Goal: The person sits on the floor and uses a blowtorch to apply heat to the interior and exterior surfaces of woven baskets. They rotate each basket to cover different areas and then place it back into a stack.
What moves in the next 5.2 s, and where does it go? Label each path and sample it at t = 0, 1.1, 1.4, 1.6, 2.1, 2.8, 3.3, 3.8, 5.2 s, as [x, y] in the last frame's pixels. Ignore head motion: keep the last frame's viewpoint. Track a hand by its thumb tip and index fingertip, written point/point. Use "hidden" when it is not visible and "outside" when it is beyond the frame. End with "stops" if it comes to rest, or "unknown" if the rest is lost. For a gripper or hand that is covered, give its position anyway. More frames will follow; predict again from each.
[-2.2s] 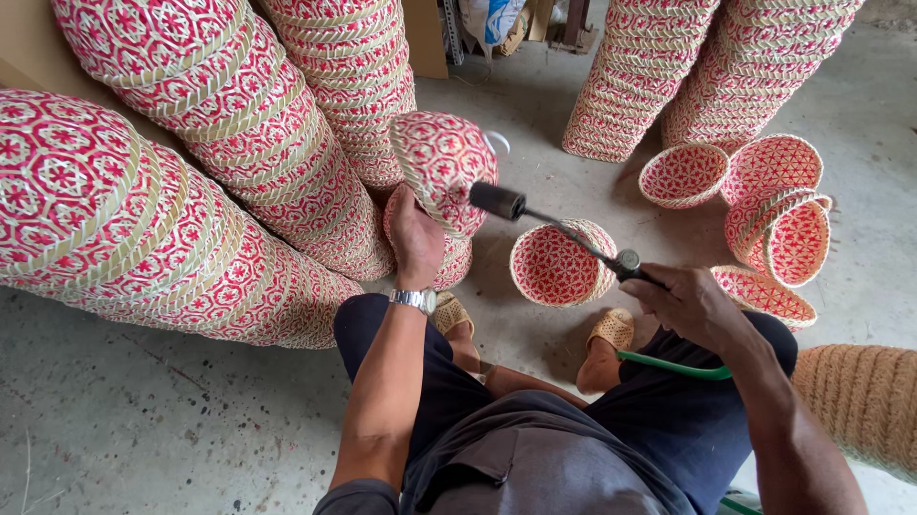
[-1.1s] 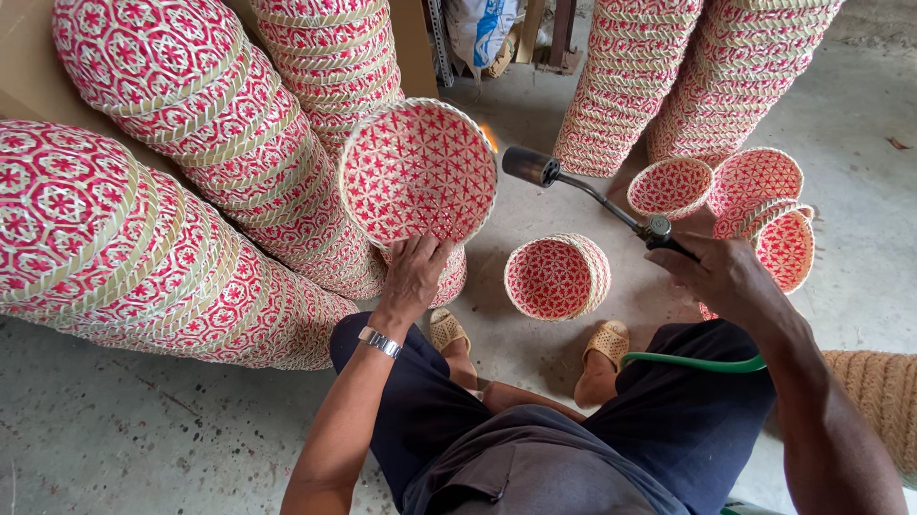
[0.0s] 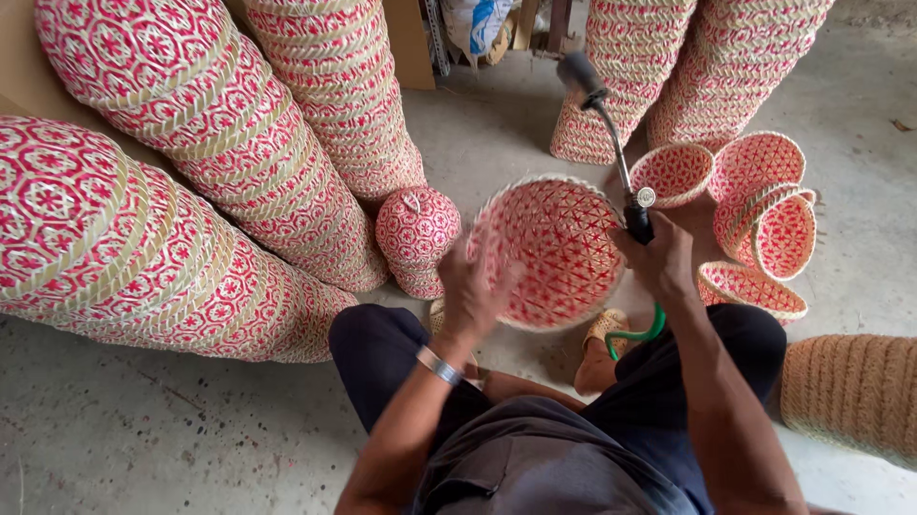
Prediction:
gas blowtorch with green hose: [619, 150] [504, 262] [509, 264] [516, 265] [514, 256] [545, 256] [543, 235] [573, 254] [580, 229]
red patterned woven basket with white loop: [547, 252] [440, 213] [409, 203] [399, 200] [424, 210] [412, 216] [449, 219] [456, 213] [454, 221]
left hand: [520, 267]/[486, 221] [417, 272]/[412, 257] [395, 265]/[379, 247] [395, 263]/[375, 244] [414, 271]/[397, 258] [411, 273]/[400, 264] [433, 273]/[421, 259] [423, 256]/[428, 247] [398, 225]/[406, 238]
right hand: [614, 233]/[631, 233] [548, 304]/[557, 295] [564, 311]/[567, 298] [559, 310]/[566, 299] [557, 303]/[572, 296] [591, 303]/[595, 295] [575, 276]/[591, 273] [614, 304]/[624, 302] [621, 277]/[639, 301]

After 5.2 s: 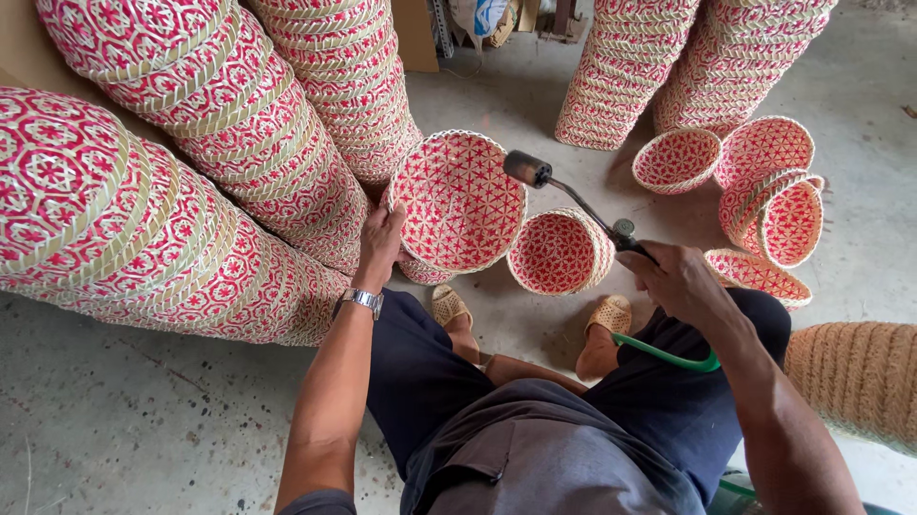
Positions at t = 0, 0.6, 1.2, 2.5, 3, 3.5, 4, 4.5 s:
gas blowtorch with green hose: [585, 207] [547, 207] [517, 227] [596, 166] [599, 160] [671, 166] [510, 220] [690, 156]
red patterned woven basket with white loop: [457, 200] [487, 206] [484, 181] [507, 242] [511, 213] [410, 154] [450, 166] [404, 123]
left hand: [400, 204]/[408, 217] [427, 215]/[432, 236] [430, 213]/[432, 204] [446, 198]/[434, 227] [483, 268]/[479, 252] [389, 211]/[371, 196] [418, 224]/[392, 203] [361, 202]/[320, 167]
right hand: [626, 257]/[644, 281] [583, 263]/[589, 261] [554, 266]/[558, 258] [587, 235]/[607, 248] [587, 223]/[597, 242] [671, 232]/[662, 258] [552, 264]/[558, 259] [698, 236]/[680, 266]

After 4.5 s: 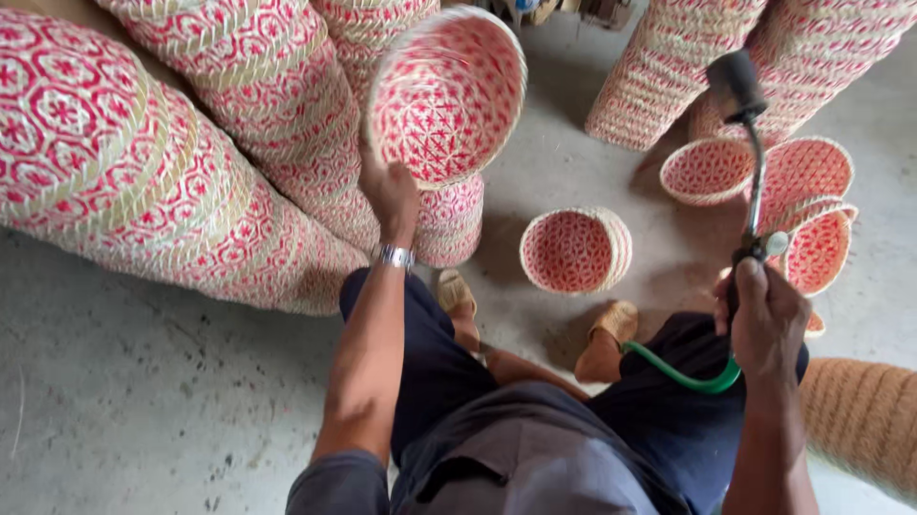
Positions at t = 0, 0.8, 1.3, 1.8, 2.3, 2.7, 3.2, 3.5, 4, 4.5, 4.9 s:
gas blowtorch with green hose: [758, 179] [607, 231] [643, 190] [651, 198] [660, 209] [612, 226] [619, 199] [578, 243] [589, 244] [656, 147] [700, 118]
red patterned woven basket with white loop: [446, 97] [441, 106] [458, 144] [445, 151] [449, 191] [471, 185] [434, 194] [419, 168] [433, 175] stops
left hand: [388, 177]/[349, 134] [415, 173]/[399, 151] [393, 168]/[392, 161] [377, 115]/[374, 112] [429, 123]/[428, 103] [454, 164]/[433, 137] [356, 191]/[361, 180] [351, 199]/[363, 181] [365, 196]/[370, 184] [369, 189]/[369, 173] [383, 195]/[383, 180]
right hand: [750, 267]/[723, 294] [657, 294]/[659, 324] [697, 251]/[697, 291] [727, 258]/[726, 301] [720, 265]/[722, 306] [676, 272]/[681, 308] [677, 243]/[685, 278] [644, 284]/[657, 314] [655, 279]/[670, 313] [693, 209]/[687, 237] [720, 177]/[703, 199]

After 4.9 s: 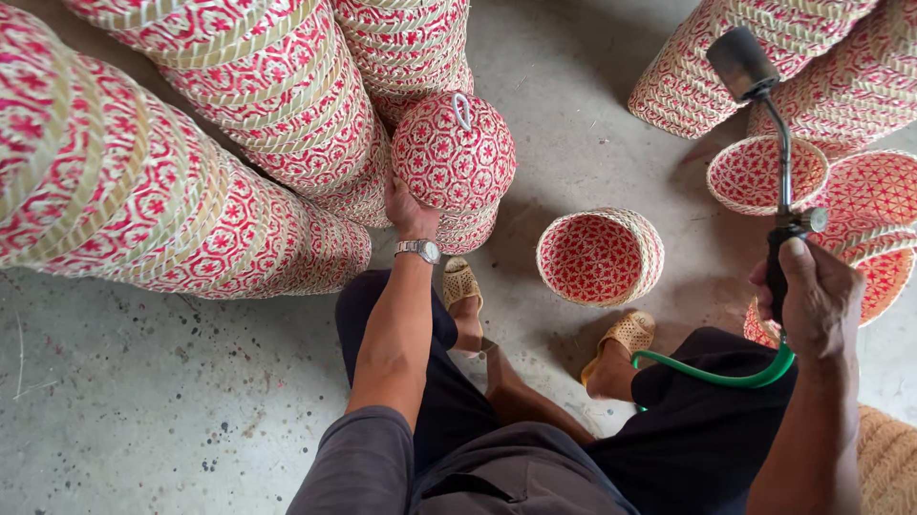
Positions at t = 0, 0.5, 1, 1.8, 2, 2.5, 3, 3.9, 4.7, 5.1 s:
gas blowtorch with green hose: [785, 157] [725, 141] [709, 137] [697, 144] [700, 141] [726, 138] [749, 162] [701, 200] [682, 237] [728, 269]
red patterned woven basket with white loop: [590, 259] [590, 259] [590, 259] [590, 259] [590, 259] [590, 259] [577, 263] [576, 259] [561, 289] [542, 230]
red patterned woven basket: hidden hidden hidden hidden hidden hidden hidden [704, 274] [662, 440] outside
nested red patterned woven baskets: hidden hidden hidden hidden hidden hidden hidden [639, 284] [629, 341] [519, 404]
left hand: [391, 176]/[393, 157] [392, 191]/[394, 182] [474, 146]/[446, 106] [459, 119]/[454, 120] [448, 126]/[442, 133] [555, 201]/[544, 193] [565, 205]/[571, 216] [620, 269]/[621, 268] [607, 326]/[610, 324] [483, 243]/[492, 215]
right hand: [792, 239]/[763, 257] [742, 212]/[721, 243] [728, 204]/[708, 234] [719, 211]/[703, 243] [722, 208]/[706, 240] [737, 214]/[720, 239] [738, 247]/[742, 253] [637, 270]/[692, 273] [620, 312]/[666, 319] [708, 339]/[699, 360]

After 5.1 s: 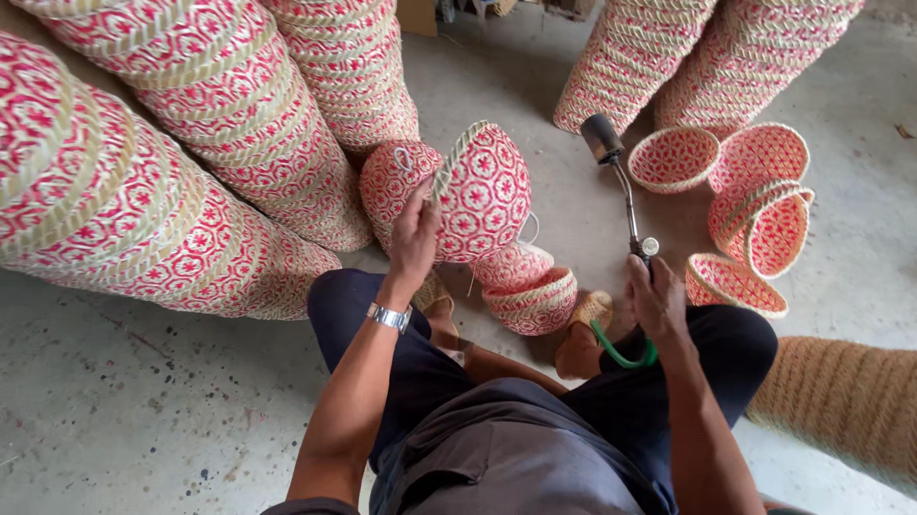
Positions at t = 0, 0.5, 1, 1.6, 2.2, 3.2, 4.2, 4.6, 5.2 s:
gas blowtorch with green hose: [629, 203] [574, 212] [570, 215] [571, 215] [557, 190] [551, 244] [590, 206] [569, 232] [563, 188]
red patterned woven basket with white loop: [480, 192] [381, 159] [377, 149] [374, 156] [378, 156] [400, 144] [377, 135] [384, 142] [406, 169]
left hand: [435, 204]/[441, 190] [294, 161]/[312, 150] [292, 165]/[313, 142] [288, 131]/[304, 150] [311, 135]/[325, 156] [350, 176]/[361, 157] [288, 166]/[303, 144] [301, 169]/[311, 150] [328, 166]/[337, 165]
right hand: [629, 260]/[630, 283] [621, 269]/[632, 291] [618, 276]/[629, 303] [618, 267]/[631, 295] [608, 248]/[625, 275] [602, 289]/[612, 290] [642, 261]/[654, 297] [621, 272]/[639, 303] [622, 239]/[638, 264]

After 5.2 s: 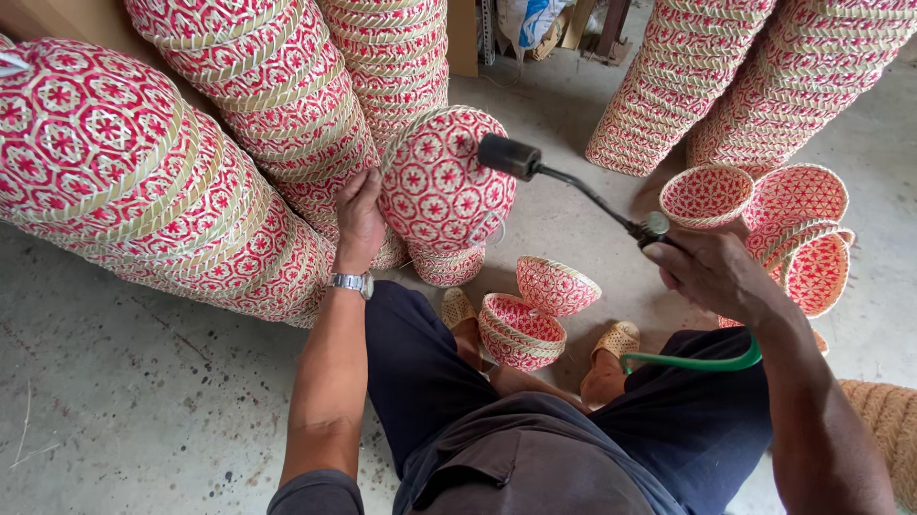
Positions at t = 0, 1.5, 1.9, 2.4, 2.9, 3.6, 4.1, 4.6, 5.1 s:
gas blowtorch with green hose: [596, 199] [627, 226] [626, 225] [626, 212] [594, 175] [669, 163] [552, 235] [564, 217] [592, 227]
red patterned woven basket with white loop: [447, 177] [450, 150] [446, 154] [452, 163] [486, 165] [570, 245] [515, 222] [508, 214] [490, 199]
left hand: [372, 174]/[380, 173] [377, 181]/[391, 169] [367, 166]/[372, 158] [439, 198]/[440, 195] [486, 246]/[493, 235] [521, 248]/[473, 209] [472, 249]/[464, 225] [464, 253]/[452, 215] [452, 244]/[435, 212]
right hand: [653, 248]/[668, 273] [671, 276]/[686, 309] [683, 269]/[699, 304] [684, 267]/[691, 281] [631, 235]/[645, 236] [651, 243]/[662, 245] [602, 295]/[609, 283] [593, 280]/[607, 277] [614, 288]/[631, 290]

